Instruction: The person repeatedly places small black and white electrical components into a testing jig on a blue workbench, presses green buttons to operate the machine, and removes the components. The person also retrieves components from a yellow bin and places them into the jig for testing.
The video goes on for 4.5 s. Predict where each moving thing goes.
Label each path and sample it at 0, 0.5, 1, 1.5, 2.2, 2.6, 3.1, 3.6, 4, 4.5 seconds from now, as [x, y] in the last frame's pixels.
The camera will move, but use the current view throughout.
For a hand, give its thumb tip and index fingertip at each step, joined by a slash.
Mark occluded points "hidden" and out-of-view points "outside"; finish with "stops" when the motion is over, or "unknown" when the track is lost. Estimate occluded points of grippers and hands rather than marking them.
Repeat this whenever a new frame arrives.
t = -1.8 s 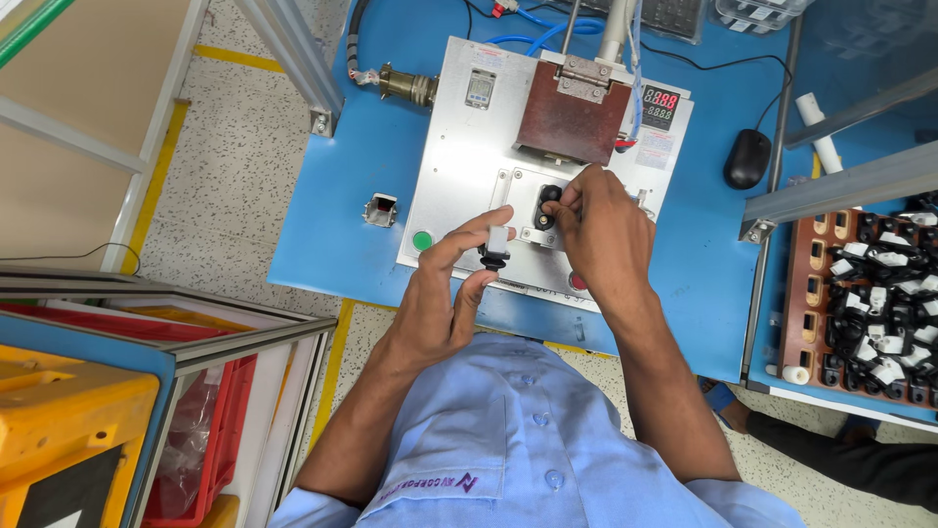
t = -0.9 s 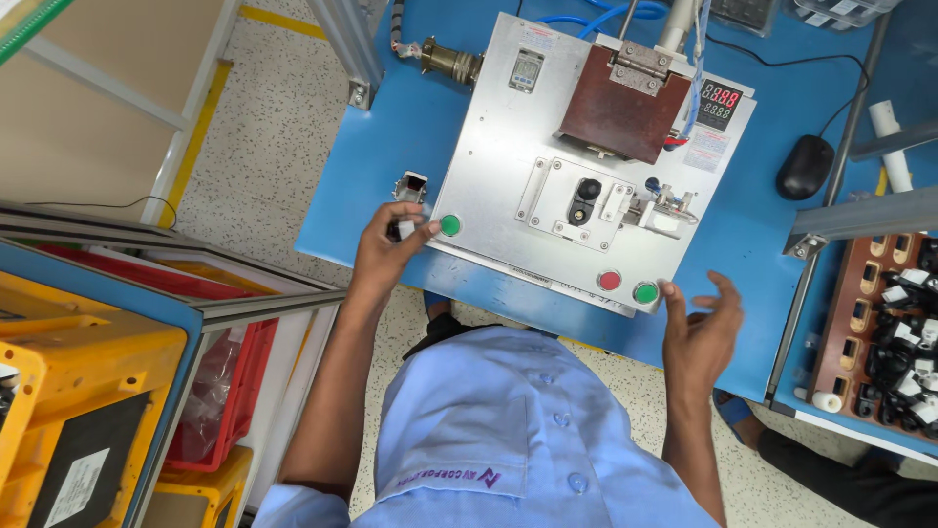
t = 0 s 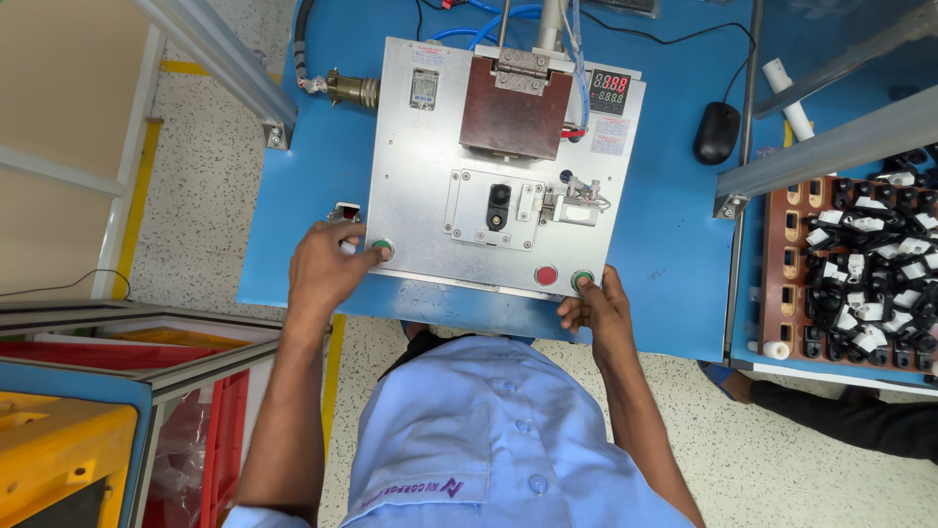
black and white electrical component: [347, 246] hidden hidden hidden [346, 266] [345, 257] [341, 255] [334, 245] [324, 234] hidden
black and white electrical component: [497, 207] [492, 203] [486, 210] [492, 188] [485, 200] [485, 200] [485, 200] [493, 203] [367, 189] hidden
black and white electrical component: hidden hidden hidden hidden hidden hidden [814, 219] [610, 188] [518, 196] [526, 201]
left hand: [392, 247]/[375, 223] [482, 179]/[487, 169] [494, 155]/[499, 153] [485, 171]/[479, 157] [379, 252]/[367, 229] [376, 251]/[365, 230] [384, 249]/[369, 223] [500, 203]/[486, 178] [365, 207]/[329, 180] [509, 326]/[530, 282]
right hand: [582, 276]/[577, 272] [565, 287]/[572, 264] [560, 289]/[570, 269] [562, 283]/[571, 264] [590, 261]/[575, 254] [591, 273]/[580, 258] [803, 223]/[837, 222] [623, 202]/[619, 167] [510, 204]/[507, 175] [521, 201]/[514, 176]

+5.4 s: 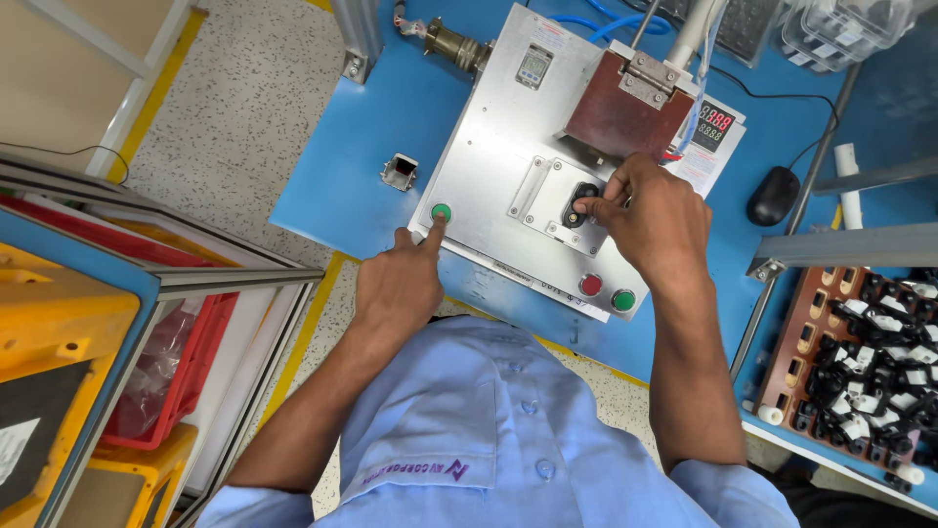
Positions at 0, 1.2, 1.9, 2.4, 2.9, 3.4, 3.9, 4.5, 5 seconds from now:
black and white electrical component: [579, 204] [616, 176] [580, 214] [551, 205] [551, 205] [532, 197] [546, 184] [552, 213] [550, 217]
black and white electrical component: hidden hidden hidden hidden hidden hidden [833, 293] [755, 342] [645, 321]
left hand: [434, 256]/[440, 210] [115, 283]/[135, 249] [344, 210]/[333, 185] [441, 219]/[436, 184] [430, 221]/[422, 187] [534, 213]/[535, 204] [567, 186]/[549, 132] [568, 205]/[560, 198] [426, 223]/[416, 181]
right hand: [581, 208]/[619, 201] [609, 194]/[654, 189] [586, 230]/[578, 215] [635, 289]/[629, 273] [627, 302]/[619, 286] [817, 292]/[840, 275] [823, 300]/[844, 280] [775, 343]/[771, 328] [650, 315]/[653, 299]

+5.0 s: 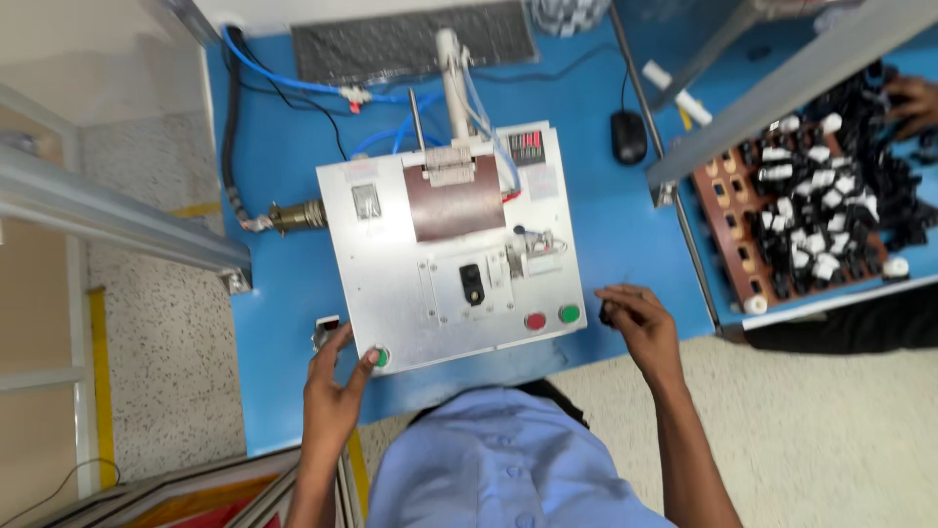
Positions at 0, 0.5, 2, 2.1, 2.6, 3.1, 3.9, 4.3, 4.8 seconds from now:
black and white electrical component: [471, 283] [471, 283] [379, 327] [400, 333] [434, 326] [327, 375] [338, 370] hidden hidden
black and white electrical component: [608, 312] [594, 315] [482, 295] [486, 292] [486, 292] [479, 292] [479, 292] [478, 280] [476, 272]
left hand: [378, 353]/[349, 323] [383, 366]/[358, 335] [382, 350]/[363, 326] [400, 354]/[392, 335] [427, 360]/[402, 334] [356, 361]/[340, 347] [386, 367]/[361, 354] [483, 275]/[477, 259] [472, 258]/[460, 238]
right hand: [607, 308]/[602, 291] [570, 330]/[574, 299] [483, 294]/[503, 262] [485, 294]/[509, 273] [492, 297]/[494, 287] [593, 312]/[606, 276] [570, 319]/[562, 317] [656, 278]/[641, 268] [747, 221]/[757, 209]

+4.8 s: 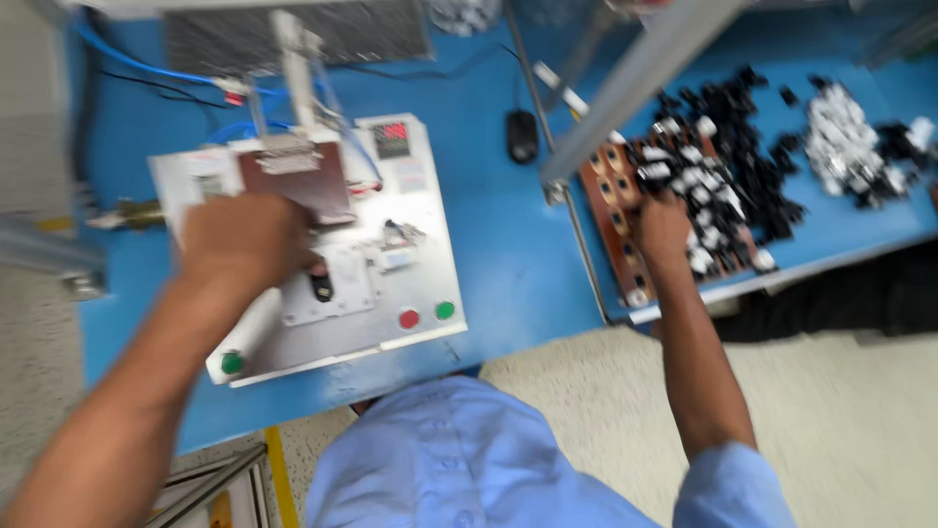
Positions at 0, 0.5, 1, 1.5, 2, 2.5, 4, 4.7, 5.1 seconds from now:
black and white electrical component: hidden hidden hidden hidden [181, 382] hidden [189, 419] hidden hidden
black and white electrical component: [321, 282] [306, 300] [307, 295] [307, 295] [307, 295] [307, 298] [183, 384] [171, 392] [174, 389]
black and white electrical component: hidden [610, 223] [488, 312] [473, 310] [479, 299] [397, 304] [302, 294] stops
left hand: [313, 267]/[300, 247] [301, 275]/[282, 259] [242, 337]/[199, 338] [240, 372]/[229, 361] [236, 362]/[206, 351] [324, 306]/[293, 283] [147, 384]/[196, 352] [218, 376]/[194, 367] [212, 366]/[201, 358]
right hand: [628, 213]/[637, 201] [600, 229]/[609, 211] [488, 309]/[478, 295] [445, 319]/[453, 297] [468, 303]/[480, 286] [417, 303]/[410, 267] [411, 311]/[388, 295] [431, 312]/[427, 301] [435, 308]/[430, 297]

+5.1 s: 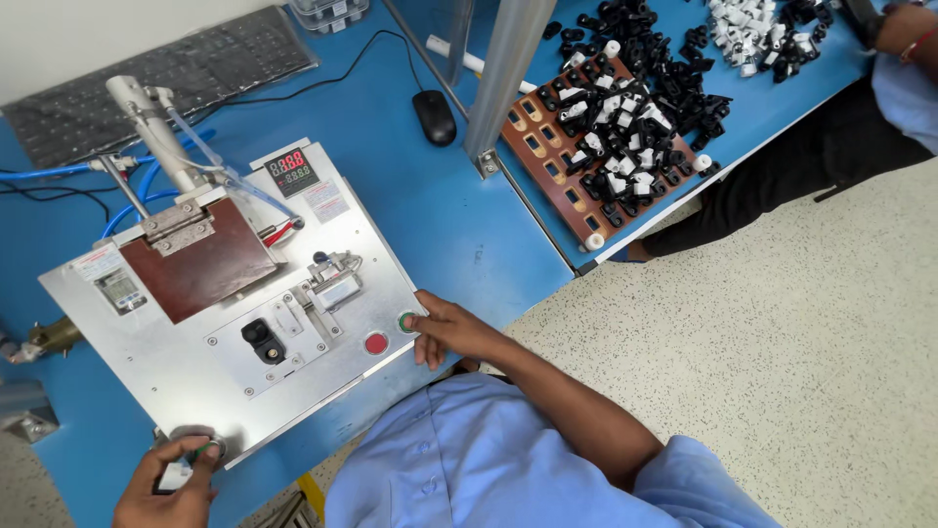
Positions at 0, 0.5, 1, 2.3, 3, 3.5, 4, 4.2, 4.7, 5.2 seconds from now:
black and white electrical component: [176, 474] hidden hidden hidden [162, 506] [265, 373] [122, 513] [165, 504] outside [173, 509]
black and white electrical component: [264, 342] [256, 351] [247, 369] [278, 351] [278, 351] [280, 355] [152, 440] [189, 451] [149, 471] [191, 487]
black and white electrical component: hidden hidden [508, 209] [434, 300] [534, 277] [376, 296] [350, 319] [359, 311] [367, 303] [358, 316]
left hand: [208, 439]/[196, 435] [253, 351]/[231, 334] [257, 346]/[228, 308] [304, 384]/[297, 375] [202, 458]/[176, 451] [286, 343]/[256, 327] [185, 449]/[126, 443] [219, 450]/[167, 462] [141, 495]/[138, 456] [210, 469]/[208, 457]
right hand: [414, 313]/[407, 303] [571, 165]/[576, 162] [506, 218]/[503, 201] [417, 327]/[421, 301] [514, 287]/[512, 264] [348, 322]/[332, 294] [313, 344]/[328, 309] [326, 333]/[343, 311] [334, 331]/[353, 317] [468, 293]/[475, 264]

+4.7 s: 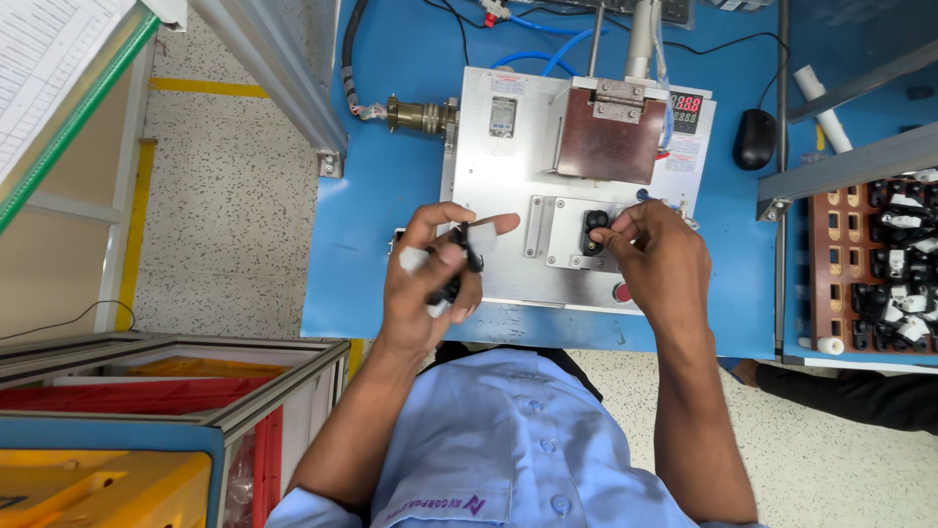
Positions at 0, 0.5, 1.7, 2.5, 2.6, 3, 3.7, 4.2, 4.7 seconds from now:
black and white electrical component: [416, 263] [389, 277] hidden hidden hidden hidden hidden hidden hidden
black and white electrical component: [473, 243] [406, 271] hidden hidden hidden hidden hidden hidden hidden
black and white electrical component: [594, 232] [577, 236] [515, 211] [565, 217] [567, 220] [575, 226] stops
black and white electrical component: hidden hidden [838, 290] [812, 271] [783, 270] [677, 293] [654, 291] [698, 295] [685, 257]
left hand: [461, 256]/[472, 226] [435, 269]/[423, 258] [526, 203]/[519, 192] [580, 203]/[565, 182] [579, 203]/[563, 183] [438, 257]/[406, 234] [437, 276]/[415, 253] [441, 270]/[418, 250] [589, 234]/[573, 198]
right hand: [599, 238]/[623, 238] [700, 287]/[720, 268] [824, 293]/[857, 280] [813, 272]/[826, 251] [786, 269]/[795, 243] [671, 286]/[670, 268] [628, 291]/[641, 270] [699, 290]/[702, 270] [693, 267]/[705, 236]

